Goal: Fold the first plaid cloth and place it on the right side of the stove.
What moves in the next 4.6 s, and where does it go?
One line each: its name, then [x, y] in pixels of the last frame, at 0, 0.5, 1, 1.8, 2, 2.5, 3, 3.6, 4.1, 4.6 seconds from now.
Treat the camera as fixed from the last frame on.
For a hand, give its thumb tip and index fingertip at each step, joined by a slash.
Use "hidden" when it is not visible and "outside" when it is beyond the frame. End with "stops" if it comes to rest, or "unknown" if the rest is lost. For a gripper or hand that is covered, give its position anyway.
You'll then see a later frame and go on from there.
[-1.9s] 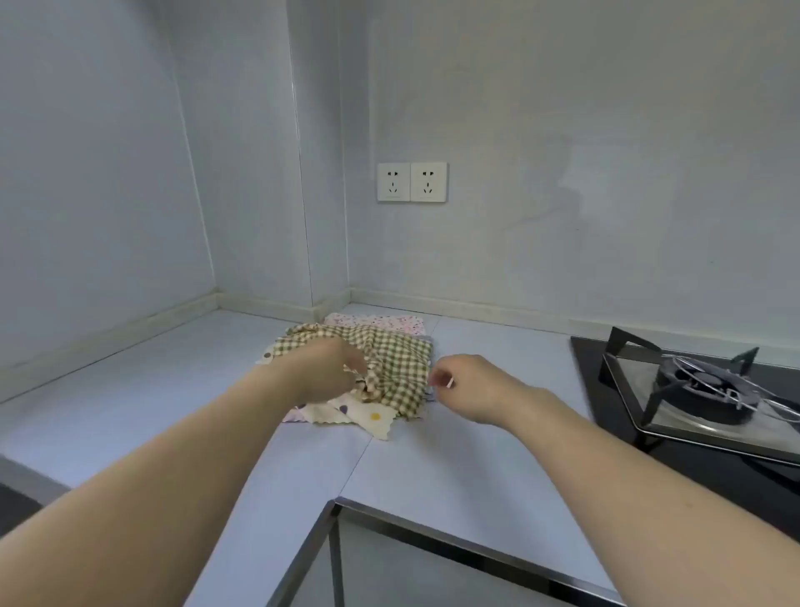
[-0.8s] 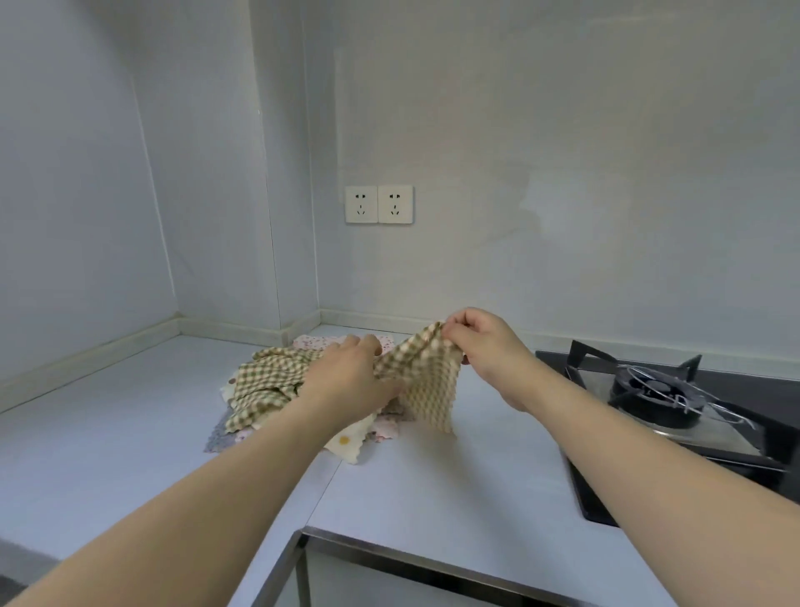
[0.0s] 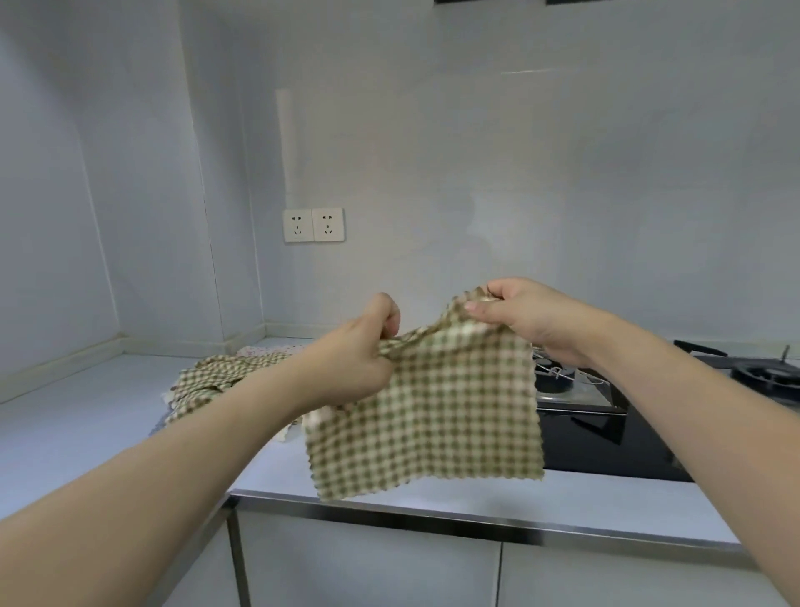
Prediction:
green plaid cloth: [431, 403] [415, 432] [396, 431] [389, 435] [393, 424] [374, 416] [378, 409] [378, 417] [383, 424] [376, 438]
left hand: [377, 357]/[391, 334] [354, 345]/[362, 349] [341, 428]/[355, 431] [334, 421]/[343, 425] [349, 422]/[346, 414] [327, 394]/[325, 396] [327, 394]/[318, 402] [319, 400]/[313, 397] [338, 395]/[337, 406] [358, 436]/[359, 414]
right hand: [461, 309]/[460, 316] [451, 330]/[448, 338] [451, 411]/[436, 412] [447, 433]/[451, 439] [448, 419]/[449, 419] [443, 374]/[437, 377] [446, 361]/[439, 369] [441, 363]/[438, 371] [436, 352]/[446, 373] [388, 416]/[397, 402]

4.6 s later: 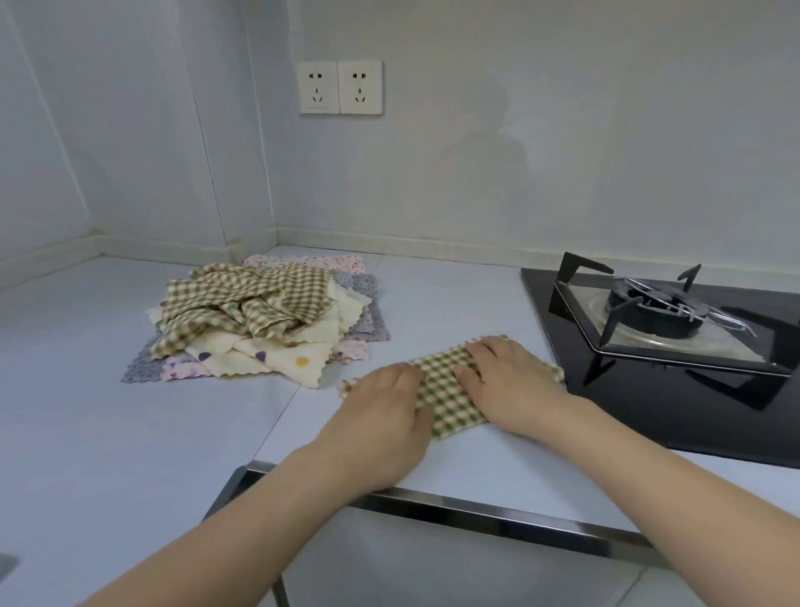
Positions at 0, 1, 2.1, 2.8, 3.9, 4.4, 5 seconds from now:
green plaid cloth: [445, 390] [458, 385] [471, 392] [484, 384] [475, 386] [465, 400] [457, 403]
left hand: [427, 391]/[423, 358] [348, 388]/[377, 391] [447, 345]/[441, 363] [476, 332]/[464, 325] [490, 431]/[459, 367] [450, 389]/[446, 378] [438, 372]/[433, 379]
right hand: [458, 360]/[465, 341] [402, 451]/[405, 418] [527, 362]/[520, 375] [514, 356]/[528, 362] [533, 391]/[501, 374] [477, 386]/[499, 395] [462, 435]/[473, 364]

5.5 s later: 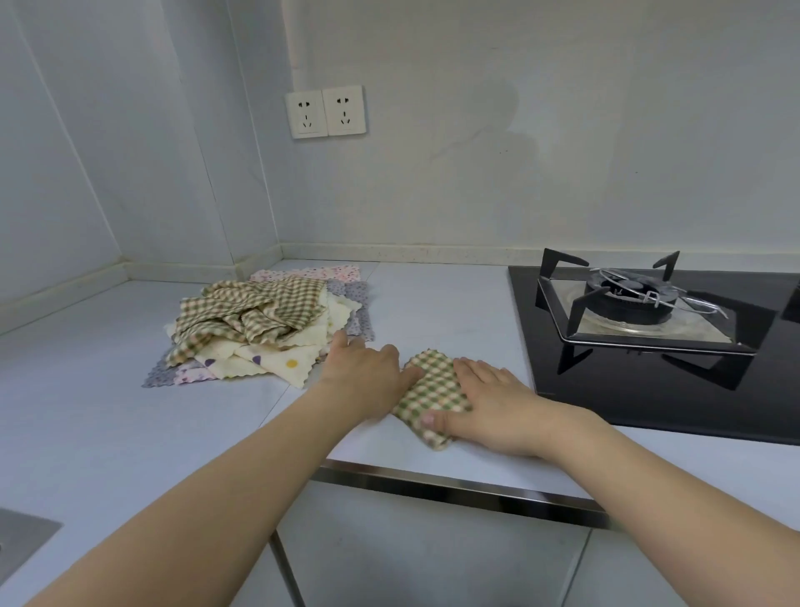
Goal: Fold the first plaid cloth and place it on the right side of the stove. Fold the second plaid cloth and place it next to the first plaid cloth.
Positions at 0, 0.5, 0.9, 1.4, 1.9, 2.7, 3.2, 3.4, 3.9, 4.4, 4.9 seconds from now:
green plaid cloth: [431, 395] [441, 412] [459, 344] [503, 231] [715, 167] outside outside outside outside outside outside
left hand: [410, 369]/[403, 358] [434, 362]/[417, 369] [441, 305]/[447, 323] [478, 172]/[475, 192] [668, 116]/[667, 138] outside outside outside outside outside outside
right hand: [422, 411]/[455, 355] [459, 397]/[484, 391] [487, 319]/[482, 289] [537, 216]/[518, 236] [789, 126]/[756, 166] outside outside outside outside outside outside

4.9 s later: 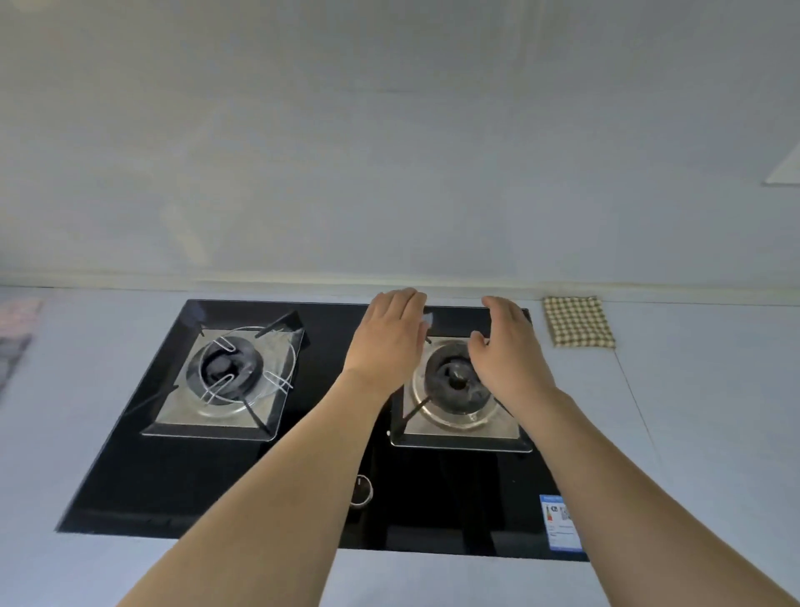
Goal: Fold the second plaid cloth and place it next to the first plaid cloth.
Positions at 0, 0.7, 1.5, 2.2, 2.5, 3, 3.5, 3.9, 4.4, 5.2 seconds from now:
green plaid cloth: outside outside outside outside outside outside outside [0, 487] [1, 497] outside
left hand: [422, 320]/[420, 296] [124, 327]/[127, 297] outside outside outside outside outside outside outside outside
right hand: [474, 328]/[484, 291] [172, 319]/[184, 282] outside outside outside outside outside [12, 494]/[18, 486] [41, 513]/[38, 516] [23, 507]/[22, 509]

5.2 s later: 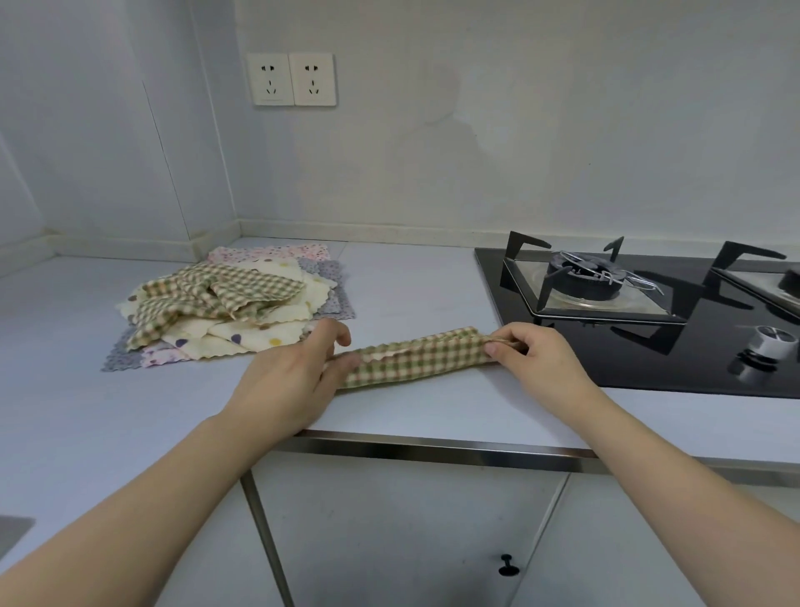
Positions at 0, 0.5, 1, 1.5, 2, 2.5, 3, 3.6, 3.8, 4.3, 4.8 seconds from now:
green plaid cloth: [412, 358] [419, 355] [428, 347] [428, 334] [420, 322] [436, 347] [404, 362] [404, 360] [422, 350] [409, 357] [397, 349]
left hand: [356, 349]/[342, 341] [354, 349]/[332, 360] [346, 337]/[334, 355] [342, 299]/[326, 327] [325, 273]/[316, 301] [337, 298]/[349, 325] [330, 331]/[325, 349] [345, 331]/[351, 321] [423, 344]/[418, 329] [394, 360]/[375, 325] [373, 348]/[372, 320]
right hand: [486, 346]/[483, 350] [508, 330]/[500, 326] [523, 320]/[512, 318] [534, 303]/[522, 307] [526, 288]/[519, 286] [516, 280]/[503, 289] [461, 305]/[462, 304] [440, 306]/[440, 285] [442, 336]/[438, 315] [435, 332]/[438, 313] [425, 314]/[421, 292]

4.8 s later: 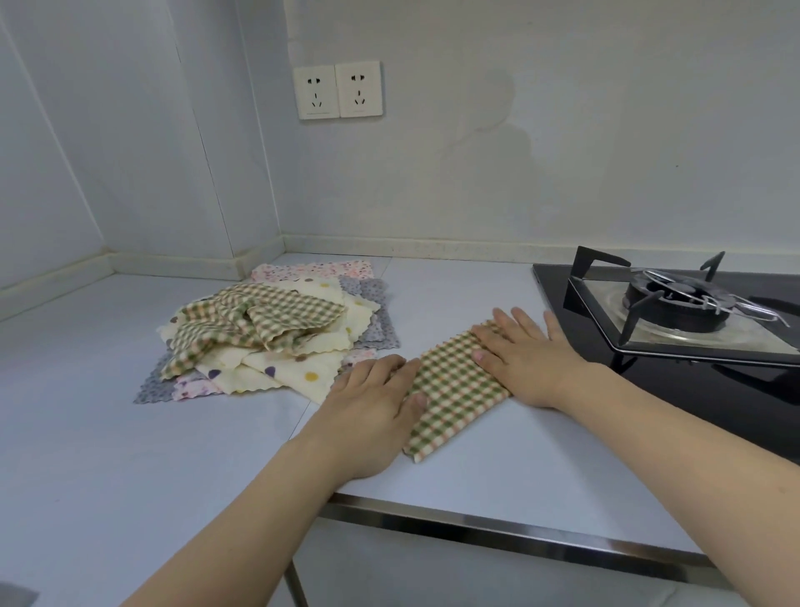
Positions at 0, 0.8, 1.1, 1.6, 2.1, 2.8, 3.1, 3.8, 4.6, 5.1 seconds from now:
green plaid cloth: [448, 388] [453, 424] [473, 455] [473, 400] [469, 409] [497, 407] [498, 410] [481, 422] [488, 428] [526, 430]
left hand: [420, 390]/[419, 353] [399, 506]/[393, 430] [386, 503]/[390, 495] [450, 356]/[440, 374] [447, 360]/[435, 362] [495, 447]/[489, 410] [514, 469]/[489, 420] [448, 385]/[453, 377] [481, 379]/[441, 377] [512, 377]/[503, 381]
right hand: [480, 347]/[475, 319] [443, 556]/[457, 509] [462, 528]/[478, 524] [528, 365]/[525, 376] [534, 380]/[518, 362] [559, 408]/[535, 404] [563, 407]/[536, 405] [502, 481]/[506, 382] [550, 414]/[564, 411] [590, 399]/[609, 352]

